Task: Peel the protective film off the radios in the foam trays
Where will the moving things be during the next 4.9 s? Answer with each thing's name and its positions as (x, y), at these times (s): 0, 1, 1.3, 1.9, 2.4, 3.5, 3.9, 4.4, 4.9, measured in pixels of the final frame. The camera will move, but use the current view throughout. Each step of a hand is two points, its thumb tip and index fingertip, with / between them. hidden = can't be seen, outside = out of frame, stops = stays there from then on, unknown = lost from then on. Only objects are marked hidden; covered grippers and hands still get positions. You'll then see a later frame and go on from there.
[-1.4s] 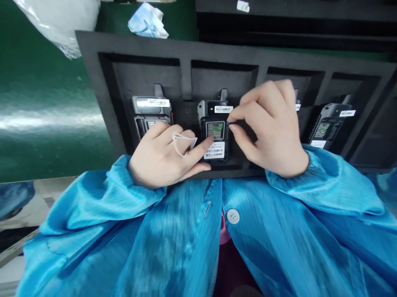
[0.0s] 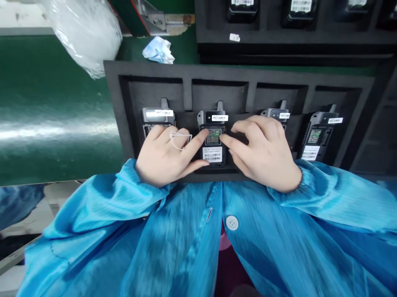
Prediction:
bunch of translucent white rectangular gaskets: (180, 140) (176, 146) (190, 153) (255, 151) hidden (261, 120) (250, 117) (246, 138) (244, 141)
thin translucent rectangular gasket: hidden hidden hidden hidden hidden (284, 159) (270, 132) stops
left hand: (207, 164)/(206, 129) (206, 173)/(203, 146) (195, 183)/(191, 197) (246, 125)/(207, 178) (275, 117)/(233, 181) (268, 126)/(283, 113) (265, 156)/(264, 150) (254, 171)/(269, 140) (255, 169)/(269, 137)
right hand: (236, 146)/(223, 135) (237, 142)/(223, 133) (242, 142)/(228, 134) (285, 155)/(277, 156) (292, 154)/(271, 155) (304, 158)/(301, 161) (284, 131)/(283, 130) (287, 126)/(283, 128) (283, 128)/(283, 129)

